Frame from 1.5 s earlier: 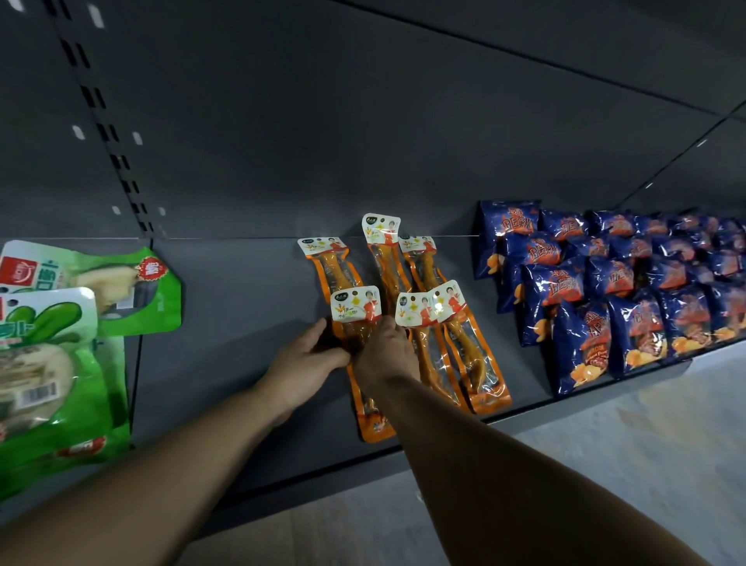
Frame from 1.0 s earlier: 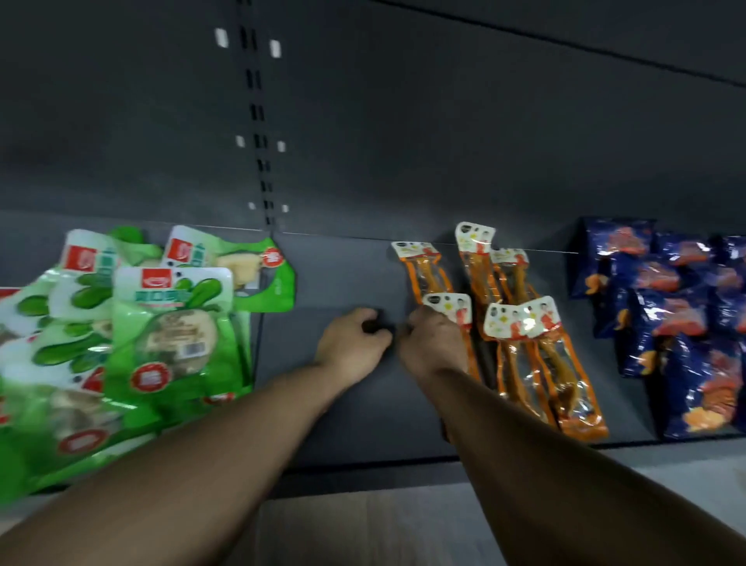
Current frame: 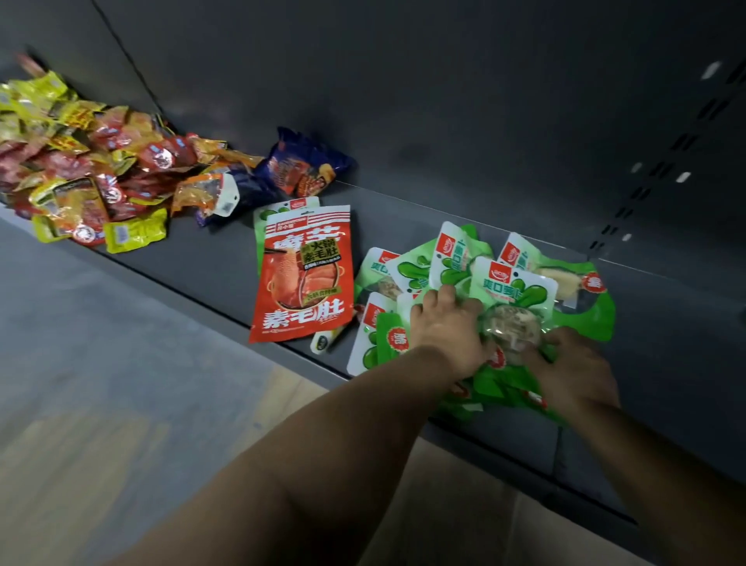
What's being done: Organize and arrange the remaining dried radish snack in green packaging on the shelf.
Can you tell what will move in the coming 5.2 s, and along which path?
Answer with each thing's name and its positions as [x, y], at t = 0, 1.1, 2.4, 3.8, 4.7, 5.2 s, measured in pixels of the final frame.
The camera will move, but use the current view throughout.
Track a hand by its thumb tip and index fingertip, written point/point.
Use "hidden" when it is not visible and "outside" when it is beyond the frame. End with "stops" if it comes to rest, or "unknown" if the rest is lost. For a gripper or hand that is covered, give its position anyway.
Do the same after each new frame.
green dried radish packet: [559, 286] [559, 286] [552, 286] [548, 339] [567, 374] [583, 311]
green dried radish packet: [511, 327] [427, 281] [391, 268] stops
green dried radish packet: hidden [463, 278] [458, 303] stops
green dried radish packet: [458, 254] [397, 230] [360, 215] stops
green dried radish packet: [434, 338] [379, 337] [340, 301] stops
left hand: [491, 334]/[476, 299] [411, 317]/[393, 266] [505, 287]/[512, 290] [543, 309]/[546, 318] [600, 336]/[615, 289] [567, 313]/[564, 317]
right hand: [520, 340]/[542, 339] [430, 302]/[453, 287] [511, 341]/[515, 309] [562, 336]/[565, 341] [598, 331]/[587, 317] [676, 301]/[716, 306]

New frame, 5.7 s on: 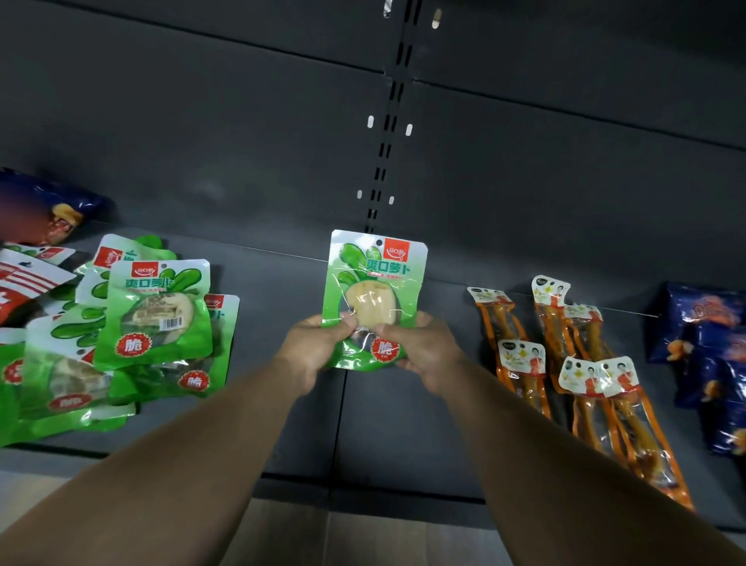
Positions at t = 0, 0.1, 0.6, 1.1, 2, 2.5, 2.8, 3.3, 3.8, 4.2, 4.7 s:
green dried radish packet: [373, 301] [373, 300] [391, 305] [401, 304] [400, 296] stops
green dried radish packet: [156, 314] [156, 314] [156, 314] [156, 314] [156, 314] [156, 314] [162, 312] [175, 299] [295, 306] [324, 344] [355, 353]
left hand: [358, 319]/[357, 322] [358, 318]/[356, 320] [360, 346]/[373, 321] [369, 331]/[371, 315] [369, 344]/[358, 307] [206, 317]/[171, 297] [155, 298]/[83, 299] [137, 279]/[134, 279] [266, 285]/[271, 288] [321, 304]/[320, 307] [345, 276]/[344, 282]
right hand: [371, 330]/[383, 321] [372, 331]/[382, 320] [397, 332]/[410, 333] [416, 323]/[423, 324] [412, 352]/[424, 320] [411, 338]/[432, 312] [358, 320]/[379, 292] [319, 323]/[343, 295] [302, 275]/[308, 299] [361, 287]/[382, 281] [381, 343]/[378, 340]

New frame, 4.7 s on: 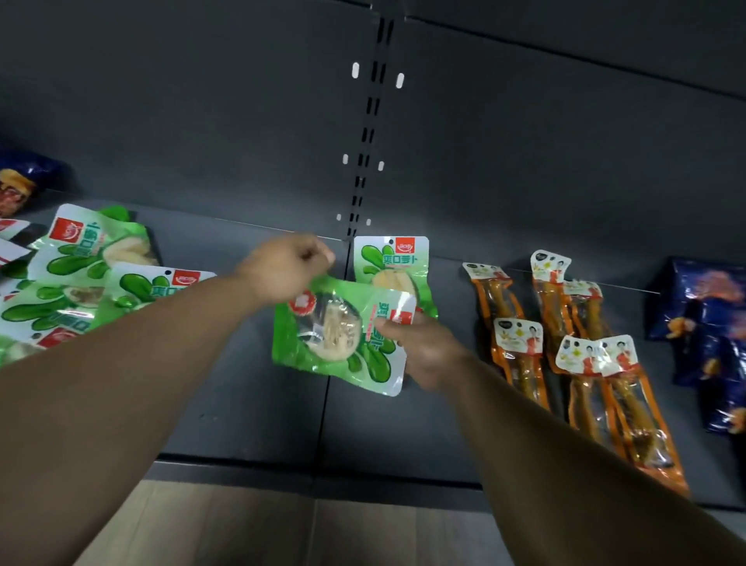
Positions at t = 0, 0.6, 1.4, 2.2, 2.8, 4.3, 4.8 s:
green dried radish packet: [342, 334] [390, 285] [369, 362] [397, 336] [389, 338] [393, 306] [393, 306]
green dried radish packet: [152, 294] [152, 294] [152, 294] [152, 294] [152, 294] [136, 325] [151, 316]
left hand: [330, 251]/[330, 257] [328, 262]/[337, 289] [372, 337]/[373, 330] [383, 311]/[382, 300] [374, 301]/[371, 290] [157, 309]/[76, 297] [168, 298]/[162, 300]
right hand: [370, 323]/[366, 320] [416, 297]/[410, 284] [390, 307]/[399, 302] [414, 334]/[432, 337] [407, 332]/[415, 319] [331, 307]/[343, 293] [265, 309]/[288, 300]

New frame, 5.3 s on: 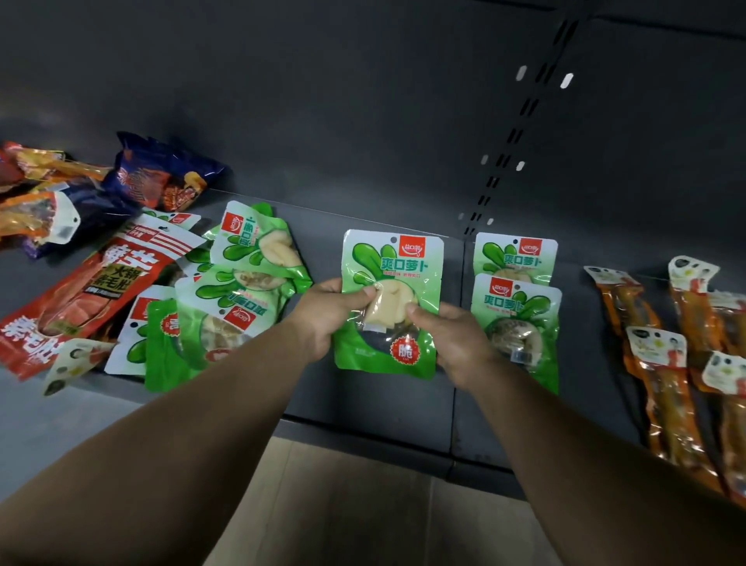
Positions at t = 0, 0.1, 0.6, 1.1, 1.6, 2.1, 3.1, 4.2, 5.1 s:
green dried radish packet: [389, 303] [407, 308] [507, 361] [529, 399] [532, 400] [514, 375] stops
green dried radish packet: [259, 243] [259, 243] [259, 243] [259, 243] [259, 243] [259, 243] [259, 243] [362, 244] [392, 272]
left hand: [377, 292]/[378, 288] [392, 297]/[395, 293] [481, 347]/[482, 339] [489, 373]/[470, 376] [488, 378]/[462, 385] [441, 321]/[420, 334] [241, 263]/[240, 269] [318, 218]/[331, 219] [377, 286]/[349, 235]
right hand: [401, 307]/[403, 307] [419, 311]/[419, 310] [505, 368]/[506, 367] [546, 403]/[549, 411] [552, 398]/[554, 405] [517, 327]/[511, 333] [376, 331]/[380, 346] [376, 286]/[380, 258] [404, 279]/[406, 278]

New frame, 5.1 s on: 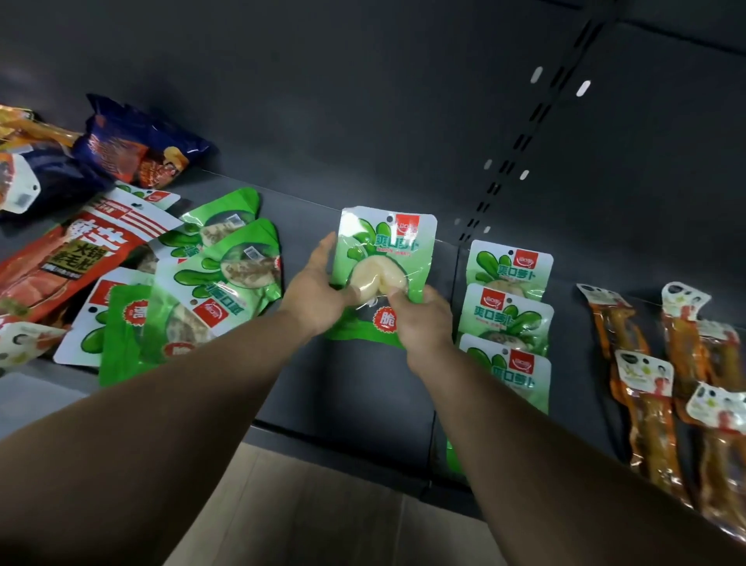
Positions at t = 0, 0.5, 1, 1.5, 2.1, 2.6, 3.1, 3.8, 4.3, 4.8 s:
green dried radish packet: [380, 275] [405, 265] [406, 263] [415, 252] stops
green dried radish packet: [226, 278] [226, 278] [226, 278] [226, 278] [236, 266] [244, 271] [305, 266] [370, 291] [405, 307] [407, 310]
left hand: [363, 289]/[337, 231] [386, 317]/[384, 284] [390, 326]/[377, 287] [306, 296]/[287, 251] [265, 286]/[271, 257] [262, 288]/[260, 266] [292, 259]/[308, 240] [353, 242]/[367, 240] [363, 268]/[372, 275] [365, 249]/[377, 261]
right hand: [392, 283]/[394, 282] [409, 279]/[413, 282] [403, 301]/[416, 266] [394, 293]/[418, 254] [379, 298]/[403, 255] [383, 300]/[407, 260] [372, 300]/[398, 257] [361, 331]/[409, 251] [443, 271]/[439, 308] [453, 278]/[449, 295]

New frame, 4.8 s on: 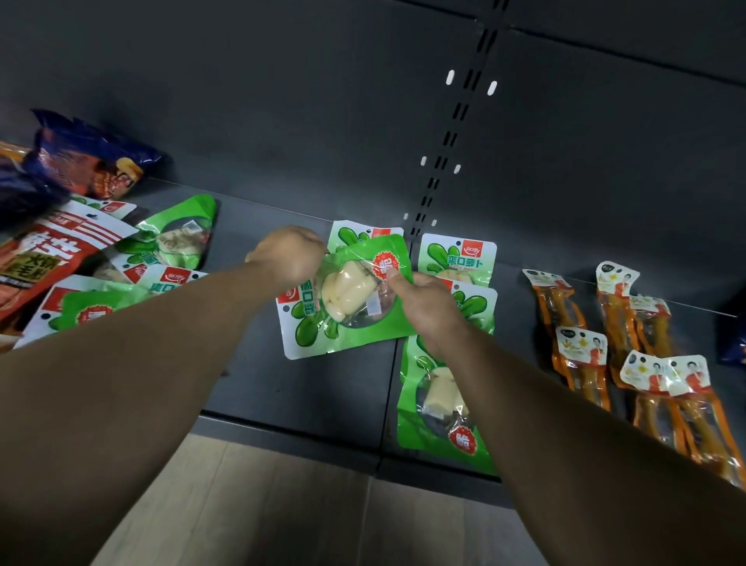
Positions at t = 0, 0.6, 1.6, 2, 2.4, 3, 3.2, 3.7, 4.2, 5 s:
green dried radish packet: [347, 296] [363, 277] [347, 293] [350, 302] [351, 304] [334, 301] stops
green dried radish packet: [166, 280] [166, 280] [166, 280] [166, 280] [166, 280] [166, 280] [153, 322] [170, 324] [217, 305] [301, 331]
green dried radish packet: [99, 308] [99, 308] [99, 308] [99, 308] [99, 308] [99, 308] [99, 308] [77, 314] [146, 343] [194, 309]
left hand: [312, 244]/[326, 256] [269, 240]/[271, 263] [330, 299]/[331, 282] [329, 300]/[312, 268] [337, 301]/[307, 264] [216, 280]/[176, 265] [191, 300]/[103, 290] [190, 281]/[167, 287] [242, 266]/[227, 263] [303, 290]/[292, 279]
right hand: [392, 265]/[394, 283] [405, 269]/[398, 286] [388, 328]/[376, 303] [385, 334]/[383, 321] [383, 333]/[384, 326] [341, 307]/[350, 294] [325, 311]/[329, 301] [291, 315]/[298, 300] [260, 305]/[271, 313] [350, 330]/[352, 340]

